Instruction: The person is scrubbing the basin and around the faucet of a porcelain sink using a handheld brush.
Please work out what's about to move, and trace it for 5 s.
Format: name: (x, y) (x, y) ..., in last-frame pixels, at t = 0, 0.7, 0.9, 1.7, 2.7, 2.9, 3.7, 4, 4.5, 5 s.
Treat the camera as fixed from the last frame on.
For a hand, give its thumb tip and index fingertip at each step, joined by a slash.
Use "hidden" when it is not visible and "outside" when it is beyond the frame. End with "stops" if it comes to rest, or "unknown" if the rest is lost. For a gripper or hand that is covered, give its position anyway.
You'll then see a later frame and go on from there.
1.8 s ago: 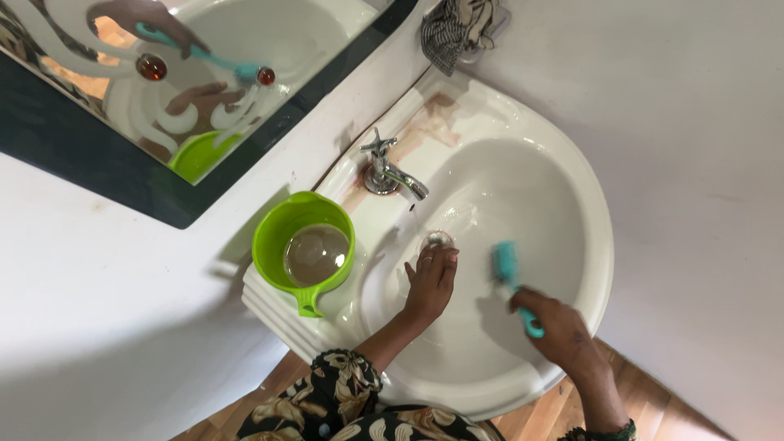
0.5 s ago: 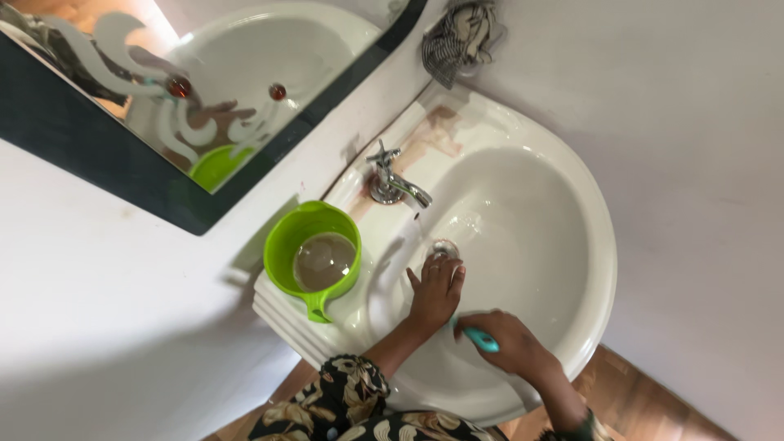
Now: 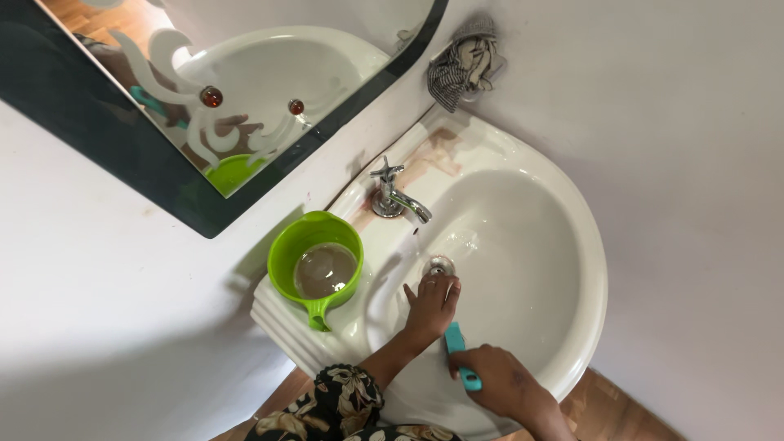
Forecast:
teal scrub brush: (461, 356) (474, 307) (468, 344) (457, 354) (465, 296) (466, 291) (469, 162) (451, 192) (484, 166) (471, 179)
left hand: (456, 292)/(453, 283) (440, 317)/(435, 298) (445, 316)/(437, 295) (446, 323)/(440, 303) (437, 316)/(440, 287) (437, 316)/(442, 288) (454, 326)/(452, 299) (463, 307)/(459, 278) (460, 294)/(457, 264) (460, 297)/(464, 269)
right hand: (474, 379)/(457, 372) (485, 347)/(468, 327) (482, 375)/(461, 355) (472, 378)/(446, 352) (480, 310)/(464, 294) (484, 308)/(466, 289) (483, 187)/(467, 166) (471, 200)/(455, 182) (497, 185)/(479, 167) (489, 189)/(473, 186)

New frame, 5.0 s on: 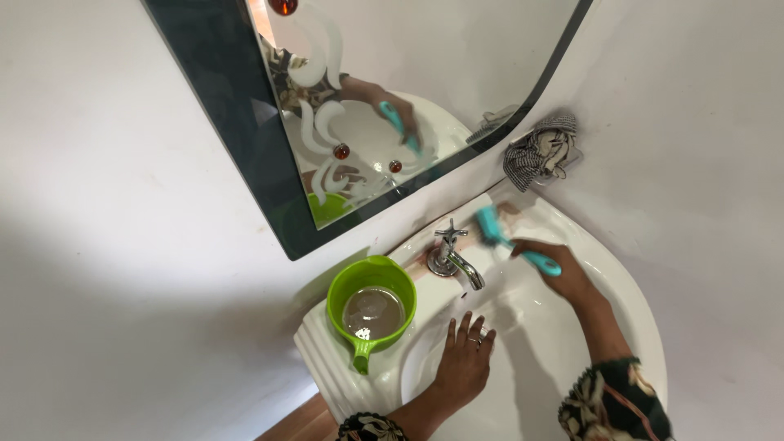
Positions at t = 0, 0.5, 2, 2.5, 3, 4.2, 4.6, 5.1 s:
teal scrub brush: (513, 246) (500, 269) (514, 240) (510, 258) (503, 255) (502, 254) (508, 276) (535, 282)
left hand: (481, 358)/(490, 331) (484, 365)/(493, 338) (488, 374)/(493, 348) (489, 376)/(494, 348) (489, 378)/(495, 352) (487, 380)/(493, 351) (484, 383)/(489, 354) (481, 380)/(486, 353)
right hand: (528, 258)/(514, 253) (519, 272)/(508, 271) (529, 252)/(513, 241) (524, 273)/(503, 261) (520, 267)/(504, 254) (528, 276)/(507, 262) (531, 293)/(518, 291) (550, 316)/(531, 295)

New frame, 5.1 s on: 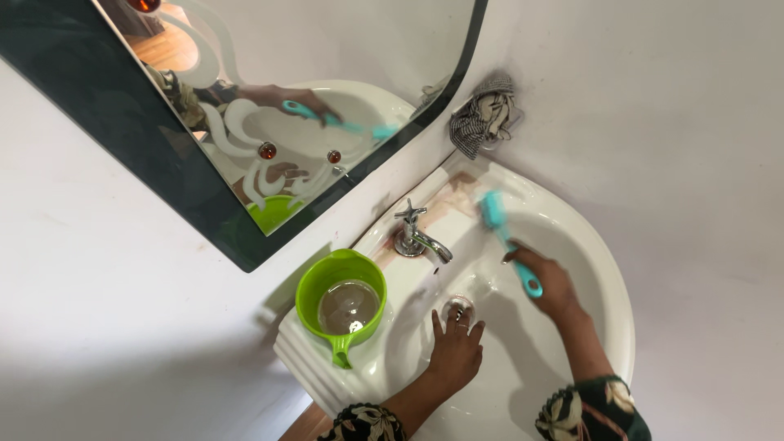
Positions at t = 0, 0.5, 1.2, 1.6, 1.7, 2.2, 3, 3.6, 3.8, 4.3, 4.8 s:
teal scrub brush: (510, 246) (521, 253) (510, 253) (502, 244) (524, 228) (504, 219) (513, 216) (513, 238) (504, 260) (524, 279) (517, 297)
left hand: (477, 350)/(478, 323) (476, 352)/(477, 325) (474, 353)/(474, 326) (476, 353)/(477, 328) (477, 351)/(478, 327) (484, 346)/(486, 324) (486, 347)/(489, 326) (488, 349)/(492, 326) (487, 347)/(490, 325) (485, 347)/(490, 328) (479, 327)/(496, 316)
right hand: (529, 278)/(509, 259) (532, 277)/(518, 267) (521, 293)/(504, 267) (512, 274)/(495, 252) (528, 252)/(515, 237) (528, 232)/(511, 218) (523, 242)/(506, 231) (536, 264)/(515, 254) (530, 270)/(516, 273) (536, 307)/(520, 291) (528, 334)/(510, 315)

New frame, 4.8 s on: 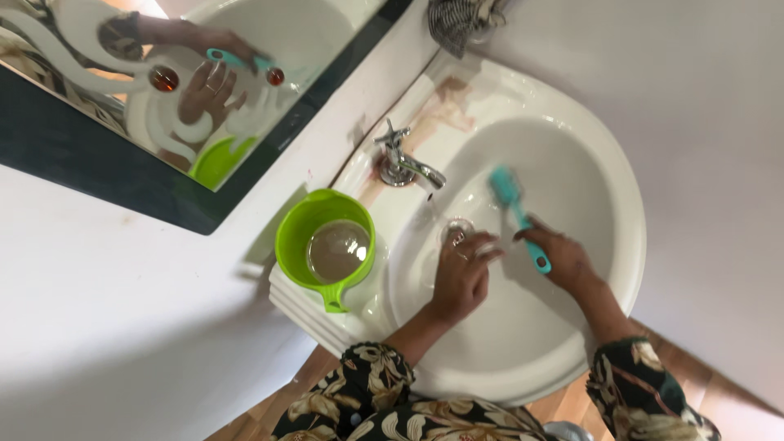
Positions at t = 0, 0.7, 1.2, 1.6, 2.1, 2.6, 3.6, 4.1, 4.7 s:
teal scrub brush: (523, 223) (501, 301) (546, 275) (553, 267) (509, 308) (536, 325) (544, 278) (545, 225) (524, 275)
left hand: (481, 266)/(499, 253) (449, 233)/(464, 218) (458, 231)/(470, 217) (464, 232)/(474, 221) (466, 230)/(477, 218) (469, 230)/(477, 219) (464, 236)/(476, 223) stops
right hand: (535, 261)/(516, 242) (515, 304)/(497, 301) (554, 283)/(542, 286) (563, 298)/(539, 285) (519, 324)/(510, 314) (536, 325)/(529, 321) (553, 282)/(542, 286) (558, 247)/(539, 234) (540, 300)/(516, 283)

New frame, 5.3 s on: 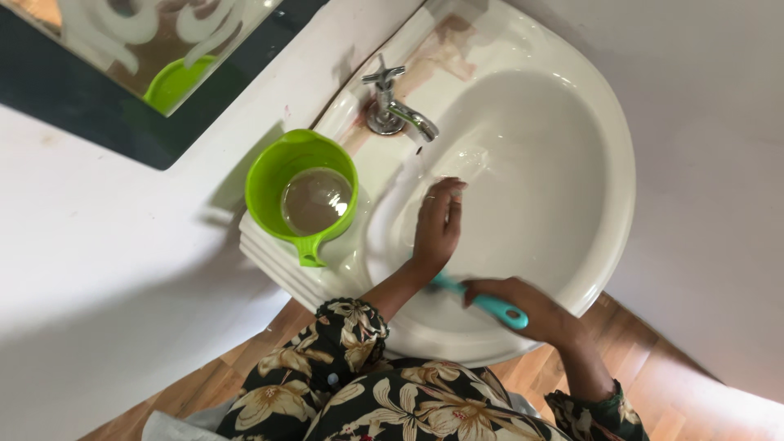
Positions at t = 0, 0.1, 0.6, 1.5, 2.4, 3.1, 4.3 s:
teal scrub brush: (478, 299) (479, 287) (475, 217) (514, 244) (501, 289) (502, 265) (464, 285)
left hand: (455, 201)/(460, 187) (447, 194)/(448, 178) (434, 193)/(434, 175) (443, 194)/(453, 182) (459, 198)/(464, 188) stops
right hand: (486, 311)/(469, 300) (481, 295)/(467, 289) (488, 239)/(472, 221) (520, 263)/(505, 249) (507, 282)/(503, 287) (508, 270)/(496, 265) (470, 303)/(461, 290)

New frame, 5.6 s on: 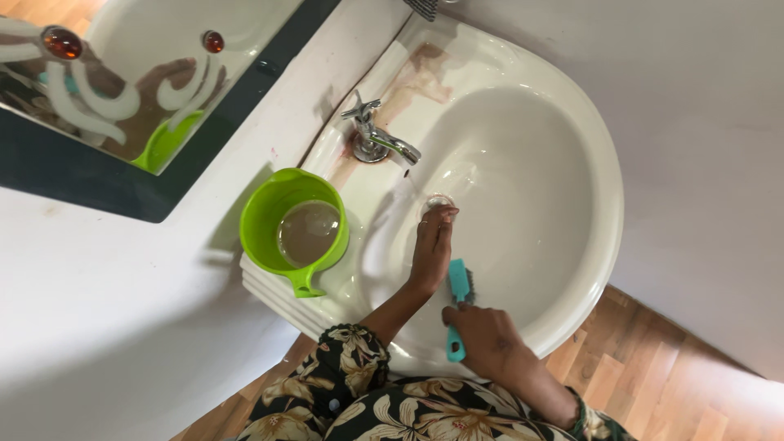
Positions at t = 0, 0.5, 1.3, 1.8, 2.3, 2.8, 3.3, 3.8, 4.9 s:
teal scrub brush: (457, 310) (458, 302) (458, 308) (459, 309) (467, 280) (474, 249) (457, 240) (454, 259) (473, 300)
left hand: (446, 220)/(455, 212) (454, 226)/(460, 218) (454, 227)/(461, 217) (454, 228)/(459, 219) (456, 228)/(461, 219) (457, 233)/(461, 223) (452, 231)/(458, 221) (447, 226)/(452, 218) (438, 217)/(446, 210)
right hand: (467, 342)/(454, 316) (463, 325)/(458, 312) (461, 329)/(460, 322) (461, 327)/(458, 316) (469, 303)/(458, 288) (481, 275)/(467, 260) (472, 272)/(450, 248) (460, 297)/(445, 270) (492, 324)/(468, 304)

